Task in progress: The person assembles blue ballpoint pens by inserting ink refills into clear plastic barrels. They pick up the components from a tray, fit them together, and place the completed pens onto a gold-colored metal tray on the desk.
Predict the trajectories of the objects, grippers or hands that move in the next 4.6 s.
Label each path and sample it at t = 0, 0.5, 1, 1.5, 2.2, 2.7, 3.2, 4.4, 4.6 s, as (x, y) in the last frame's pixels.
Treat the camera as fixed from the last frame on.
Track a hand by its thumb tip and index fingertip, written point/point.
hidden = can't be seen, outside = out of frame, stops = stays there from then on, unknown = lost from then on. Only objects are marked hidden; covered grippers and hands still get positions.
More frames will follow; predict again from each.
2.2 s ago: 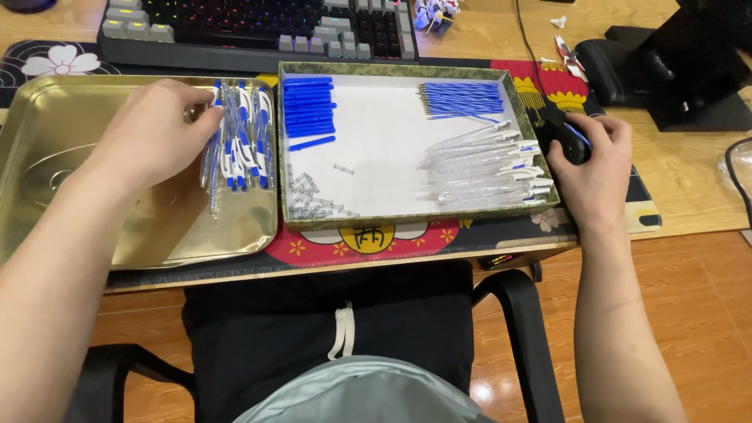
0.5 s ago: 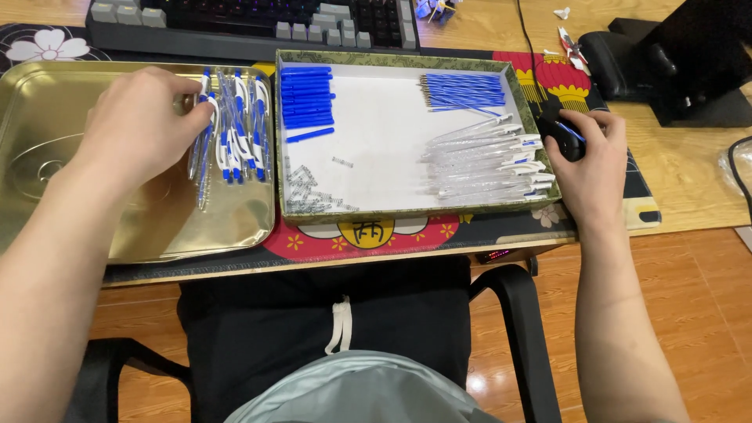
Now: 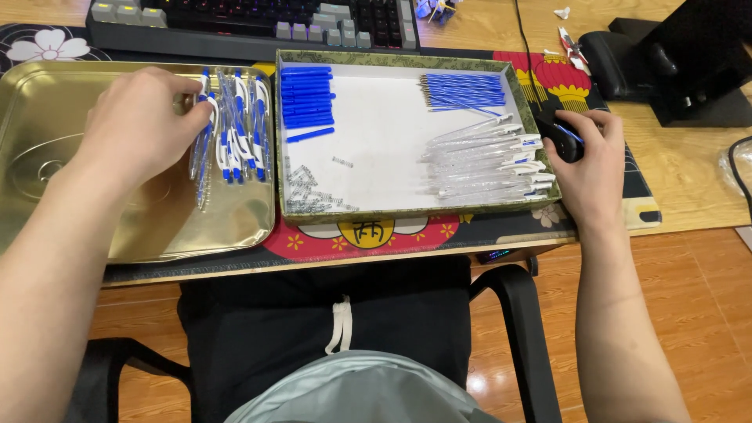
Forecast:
clear pen barrel with white clip: (200, 127) (199, 126) (198, 124) (188, 127) (168, 110) (166, 111) (171, 111) (170, 111) (113, 65)
blue plastic pen plunger: (206, 73) (206, 73) (203, 71) (206, 82) (209, 86) (201, 81) (203, 78) (203, 83) (125, 13)
left hand: (205, 106)/(201, 90) (204, 105)/(201, 90) (187, 113)/(176, 137) (179, 152)/(171, 151) (134, 121)/(137, 130) (136, 134)/(145, 123) (142, 139)/(148, 127) (145, 133)/(151, 134) (109, 106)/(121, 118)

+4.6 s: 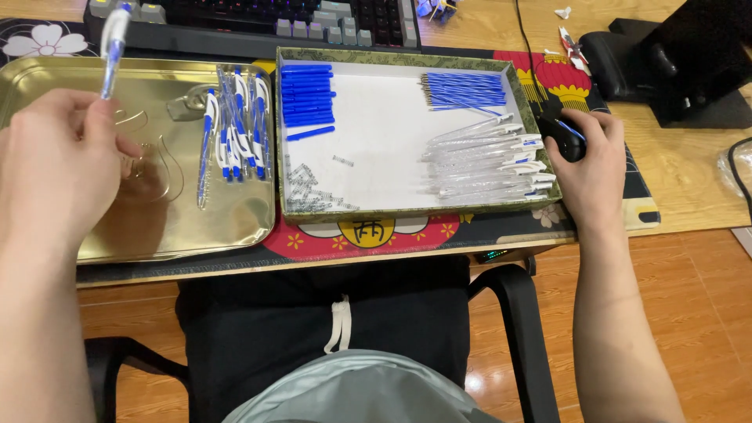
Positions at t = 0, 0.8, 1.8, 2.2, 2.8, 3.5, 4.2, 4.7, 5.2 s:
blue ink refill: (570, 130) (589, 145) (671, 143) (453, 173) (419, 178) (451, 143) (364, 2) (306, 34) (308, 21)
clear pen barrel with white clip: (112, 61) (190, 120) (264, 129) (376, 158) (345, 153) (386, 200) (375, 253) (363, 240) (370, 199)
blue plastic pen plunger: (125, 8) (197, 34) (267, 48) (338, 76) (298, 81) (407, 156) (319, 31) (297, 64) (295, 64)
left hand: (107, 102)/(120, 115) (198, 118)/(223, 109) (265, 129)/(270, 106) (374, 152)/(373, 131) (339, 132)/(339, 123) (399, 211)/(388, 197) (383, 229)/(400, 239) (372, 221)/(391, 228) (362, 212)/(377, 192)
right hand: (551, 141)/(563, 112) (586, 121)/(579, 107) outside/(631, 109) (431, 131)/(390, 140) (406, 151)/(368, 158) (420, 157)/(391, 148) (333, 35)/(337, 25) (309, 61)/(314, 65) (304, 47)/(309, 56)

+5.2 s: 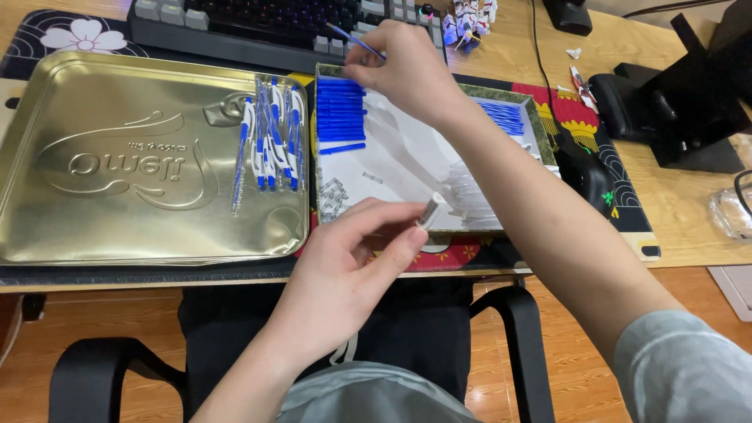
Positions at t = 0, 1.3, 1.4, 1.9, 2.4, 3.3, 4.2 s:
blue ink refill: (357, 42) (560, 54) (594, 56) (525, 46) (356, 182) (495, 113) (494, 87)
clear pen barrel with white clip: (425, 221) (570, 21) (566, 95) (500, 129) (358, 187) (468, 154) (496, 87)
blue ink refill: hidden (428, 161) (418, 152) (473, 211) (483, 222) (407, 150) (491, 125)
small metal spring: hidden (446, 123) (433, 112) (434, 100) (346, 216) hidden hidden
left hand: (420, 233)/(429, 213) (409, 221)/(415, 222) (402, 219)/(410, 219) (426, 263)/(432, 266) (436, 273)/(443, 276) (402, 213)/(419, 213) (440, 236)/(461, 250)
right hand: (350, 66)/(353, 75) outside/(671, 19) outside/(568, 58) (429, 92)/(417, 96) (352, 220)/(349, 219) (422, 148)/(398, 146) (495, 109)/(500, 116)

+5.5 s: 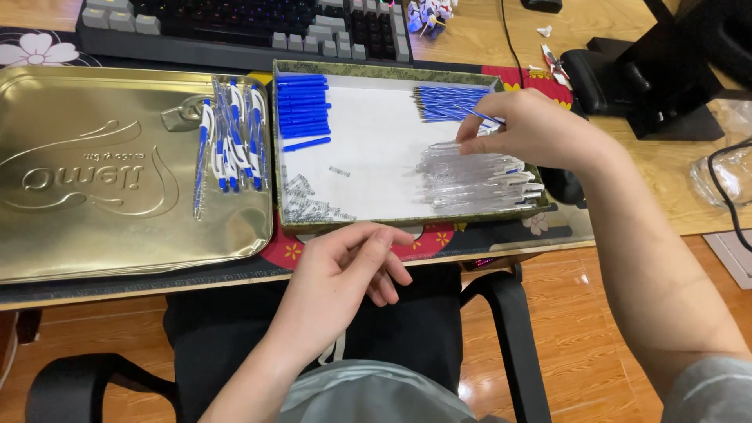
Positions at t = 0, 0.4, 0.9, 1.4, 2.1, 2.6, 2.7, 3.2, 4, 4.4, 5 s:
black wired computer mouse: (563, 186) (563, 186) (563, 186) (563, 186) (563, 186) (563, 186) (563, 186) (560, 165) (561, 138) stops
blue ink refill: (484, 118) (486, 120) (489, 118) (490, 111) (502, 80) (519, 40) (537, 28) (589, 98) (572, 119) (574, 115) (575, 114)
clear pen barrel with white clip: (202, 159) (202, 159) (202, 159) (207, 153) (206, 129) (178, 121) (147, 101) (153, 82) (165, 104) (160, 99) (164, 112)
blue plastic pen plunger: (207, 102) (207, 102) (207, 102) (209, 101) (213, 111) (186, 104) (149, 76) (162, 42) (174, 64) (166, 66) (171, 70)
left hand: (387, 234)/(416, 245) (388, 234)/(416, 244) (371, 221)/(398, 233) (202, 134)/(208, 128) (203, 131)/(195, 129) (170, 125)/(166, 131) (143, 104)/(139, 111) (168, 88)/(145, 73) (185, 112)/(164, 99) (162, 106)/(157, 100) (153, 106)/(163, 103)
right hand: (463, 151)/(466, 147) (467, 149)/(469, 149) (469, 138)/(471, 145) (470, 127)/(469, 131) (481, 99)/(482, 103) (504, 53)/(480, 78) (514, 43)/(486, 71) (582, 107)/(580, 128) (547, 139)/(568, 117) stops

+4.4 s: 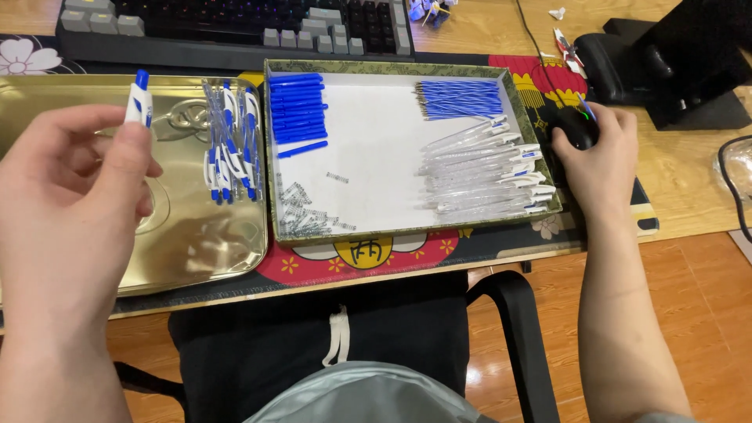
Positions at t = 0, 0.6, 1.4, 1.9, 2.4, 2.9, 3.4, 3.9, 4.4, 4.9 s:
black wired computer mouse: (573, 129) (576, 130) (565, 132) (559, 133) (564, 137) (571, 147) (583, 165) stops
blue ink refill: (589, 110) (590, 108) (575, 113) (560, 120) (574, 114) (580, 175) (426, 196) (554, 121) (500, 22) (298, 49)
clear pen barrel with white clip: (136, 118) (141, 131) (150, 130) (150, 131) (140, 135) (344, 176) (347, 173) (388, 217) (383, 270) (375, 273)
blue plastic pen plunger: (142, 79) (148, 84) (154, 85) (156, 86) (138, 85) (281, 92) (287, 108) (405, 160) (402, 90) (285, 80)
left hand: (137, 126)/(133, 119) (128, 127)/(140, 122) (141, 131)/(159, 137) (141, 133)/(160, 140) (133, 133)/(153, 141) (322, 147)/(327, 125) (335, 153)/(321, 126) (403, 214)/(398, 189) (400, 253)/(414, 246) (393, 255)/(407, 247)
right hand: (561, 132)/(584, 105) (562, 131)/(585, 109) (552, 136)/(571, 109) (543, 142)/(557, 116) (568, 123)/(570, 107) (529, 134)/(501, 118) (395, 186)/(371, 168) (497, 134)/(441, 100) (417, 51)/(398, 57) (300, 79)/(300, 80)

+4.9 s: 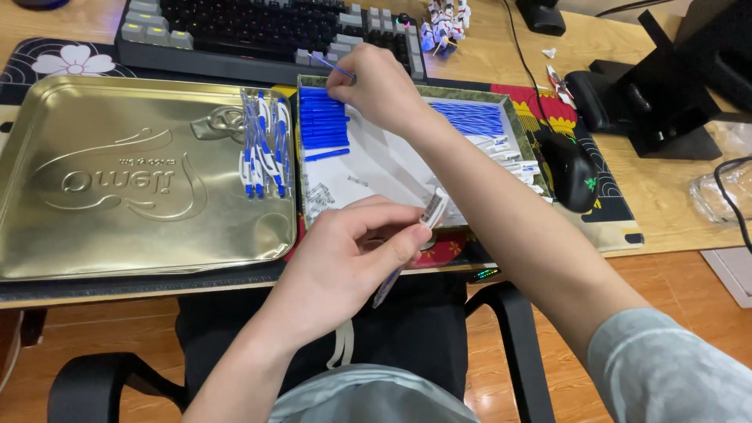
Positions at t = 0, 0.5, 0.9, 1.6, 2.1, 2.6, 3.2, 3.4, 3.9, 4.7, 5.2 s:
blue ink refill: (333, 66) (386, 80) (512, 129) (644, 15) (549, 83) (363, 185) (339, 186) (357, 151) (502, 50) (480, 107) (481, 116)
clear pen barrel with white clip: (411, 244) (381, 210) (400, 148) (571, 113) (517, 105) (361, 182) (335, 181) (364, 157) (498, 70) (478, 102) (483, 116)
blue ink refill: hidden hidden hidden (435, 169) (416, 159) (253, 88) (219, 84) (290, 91) (455, 70) (455, 121) (458, 137)
small metal spring: hidden hidden hidden (457, 134) (443, 122) (350, 215) (331, 218) hidden hidden hidden hidden
left hand: (426, 232)/(434, 230) (375, 197)/(363, 152) (333, 176)/(332, 151) (416, 223)/(427, 219) (393, 208)/(404, 202) (292, 171)/(317, 165) (264, 162)/(296, 155) (301, 171)/(327, 170) (358, 199)/(358, 175) (351, 200)/(361, 189) (351, 202)/(361, 192)
right hand: (332, 91)/(331, 93) (360, 96)/(361, 113) (449, 154)/(445, 136) (592, 16)/(547, 34) (470, 101)/(449, 99) (356, 212)/(358, 218) (335, 226)/(341, 223) (348, 184)/(351, 195) (448, 73)/(448, 80) (477, 125)/(498, 132) (471, 139)/(479, 146)

